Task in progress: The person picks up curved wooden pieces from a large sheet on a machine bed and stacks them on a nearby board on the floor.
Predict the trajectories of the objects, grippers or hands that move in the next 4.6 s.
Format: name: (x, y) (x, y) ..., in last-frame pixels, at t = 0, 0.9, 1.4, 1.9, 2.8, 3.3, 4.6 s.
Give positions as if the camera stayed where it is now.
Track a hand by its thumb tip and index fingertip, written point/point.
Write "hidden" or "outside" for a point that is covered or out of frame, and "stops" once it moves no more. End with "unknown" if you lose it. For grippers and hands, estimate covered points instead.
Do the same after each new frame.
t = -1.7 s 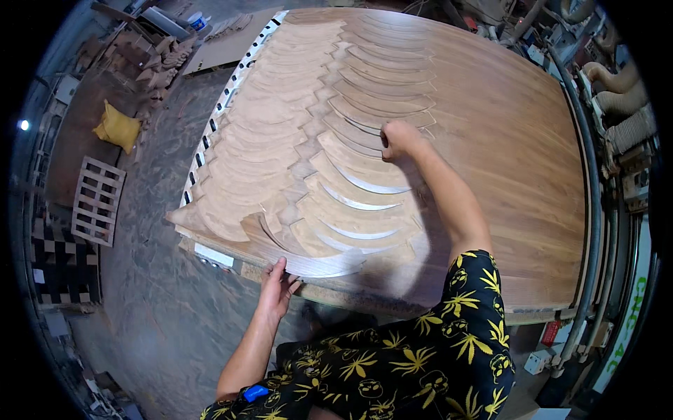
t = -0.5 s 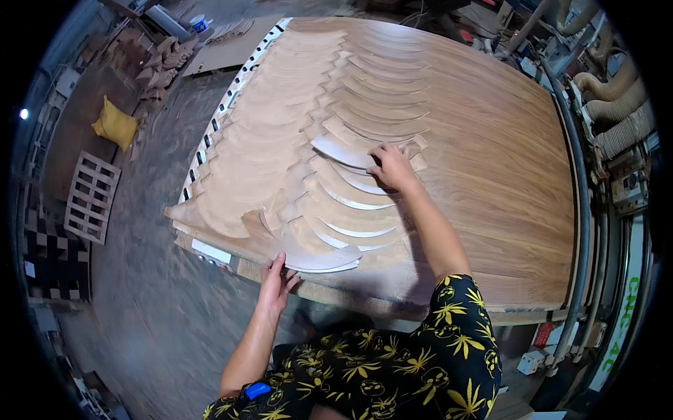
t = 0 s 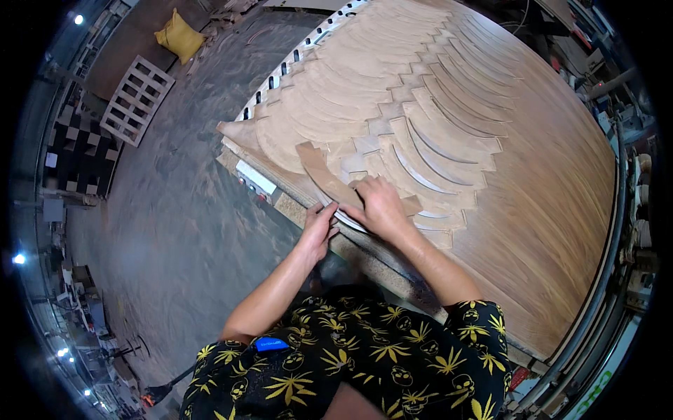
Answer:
stack of curved wooden pieces: (334, 210) (323, 203) (312, 218) (300, 215) (293, 221) (288, 218) (282, 225)
curved wooden piece: (342, 193) (329, 203) hidden hidden hidden hidden hidden
curved wooden piece: (450, 139) (450, 139) (453, 129) (453, 119) (453, 119) (455, 121) (461, 102)
left hand: (332, 202)/(331, 205) (335, 205)/(345, 204) (307, 218)/(322, 210) (289, 210)/(302, 198) (281, 217)/(296, 205) (279, 216)/(293, 205) (271, 225)/(285, 214)
right hand: (346, 207)/(356, 187) (338, 244)/(345, 203) (462, 130)/(464, 125) (460, 121)/(468, 121) (458, 116)/(467, 109) (458, 122)/(464, 115) (463, 111)/(467, 110)

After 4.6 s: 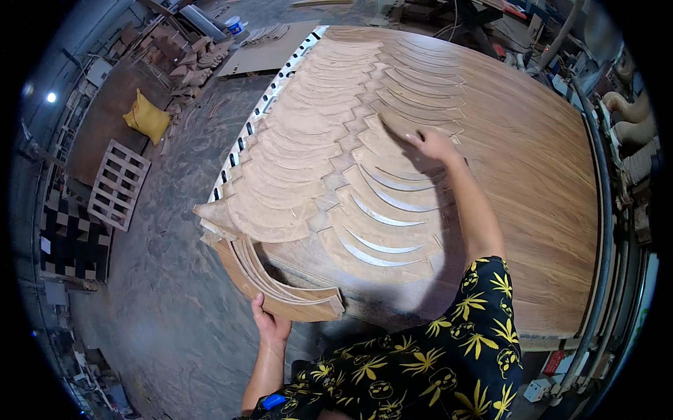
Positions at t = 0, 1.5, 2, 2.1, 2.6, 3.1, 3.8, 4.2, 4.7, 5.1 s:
stack of curved wooden pieces: (268, 292) (272, 293) (282, 274) (279, 269) (250, 248) (234, 251) (233, 254) (229, 263) (226, 272) (215, 279)
curved wooden piece: (408, 131) (405, 122) (351, 146) (317, 177) (223, 258) (222, 255) (220, 265) hidden hidden hidden
bunch of thin curved wood offcuts: (373, 260) (373, 260) (373, 260) (373, 260) (373, 260) (373, 260) (373, 260) (370, 254) (361, 263) (384, 244)
left hand: (257, 294)/(269, 281) (261, 293)/(270, 280) (269, 274)/(284, 261) (269, 267)/(281, 254) (246, 255)/(278, 238) (234, 259)/(262, 247) (221, 260)/(249, 237) unknown
right hand: (413, 139)/(418, 136) (416, 131)/(423, 123) (372, 163)/(371, 144) (341, 193)/(343, 166) (249, 269)/(249, 245) (240, 285)/(239, 257) (249, 291)/(256, 265) (375, 257)/(383, 251) (361, 264)/(371, 258) (388, 251)/(392, 234)

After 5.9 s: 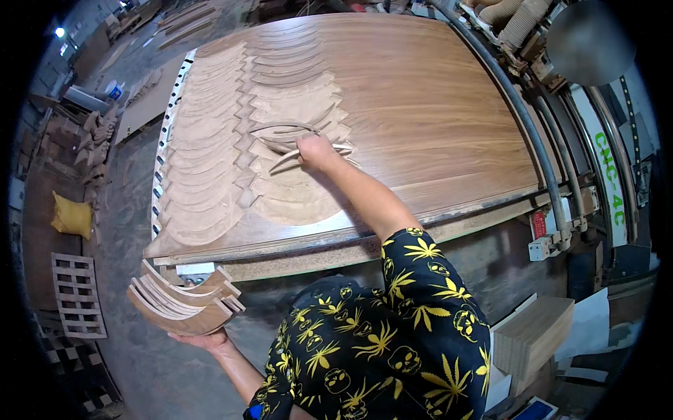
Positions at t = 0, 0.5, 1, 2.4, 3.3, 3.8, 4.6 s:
stack of curved wooden pieces: (181, 308) (190, 316) (195, 321) (192, 355) (145, 364) (114, 360) (75, 335)
bunch of thin curved wood offcuts: (303, 154) (287, 149) (291, 137) (284, 156) (217, 139) (114, 187) (118, 233)
left hand: (167, 334)/(171, 309) (177, 343)/(177, 313) (182, 348)/(181, 320) (187, 379)/(185, 361) (144, 382)/(137, 367) (116, 375)/(112, 364) (75, 344)/(73, 337)
right hand: (305, 158)/(305, 150) (293, 159)/(291, 145) (301, 143)/(300, 128) (298, 169)/(306, 147) (212, 135)/(220, 143) (113, 172)/(116, 178) (117, 228)/(119, 231)

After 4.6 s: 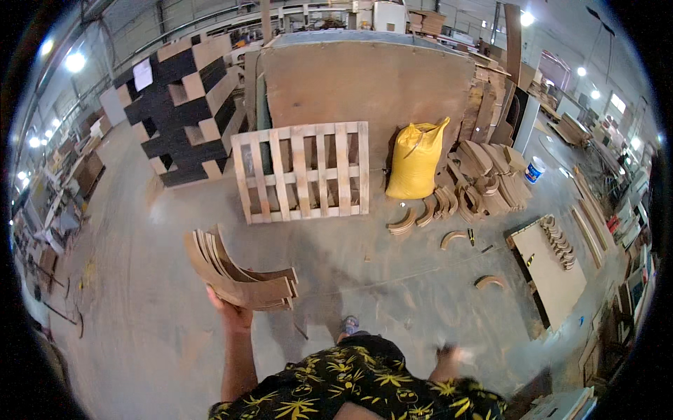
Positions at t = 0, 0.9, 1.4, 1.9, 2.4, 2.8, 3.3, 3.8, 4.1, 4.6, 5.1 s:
stack of curved wooden pieces: (233, 281) (373, 148) (511, 163) (601, 208) (653, 225) hidden hidden (650, 248) (643, 243) (618, 239) (589, 247)
left hand: (208, 284)/(223, 263) (357, 131)/(360, 137) (498, 144)/(502, 152) (581, 200)/(582, 211) (622, 246)/(622, 258) (628, 266)/(626, 272) (627, 277)/(623, 271) (632, 257)/(627, 253) (625, 252)/(620, 249) (598, 270)/(593, 270) (569, 275)/(564, 278)
right hand: (457, 342)/(451, 341) (466, 346)/(463, 351) (461, 396)/(450, 399) (600, 264)/(593, 269) (630, 278)/(625, 294) (635, 294)/(629, 300) (635, 294)/(630, 296) (637, 272)/(633, 270) (631, 260)/(625, 257) (605, 263)/(598, 263) (574, 263)/(570, 267)

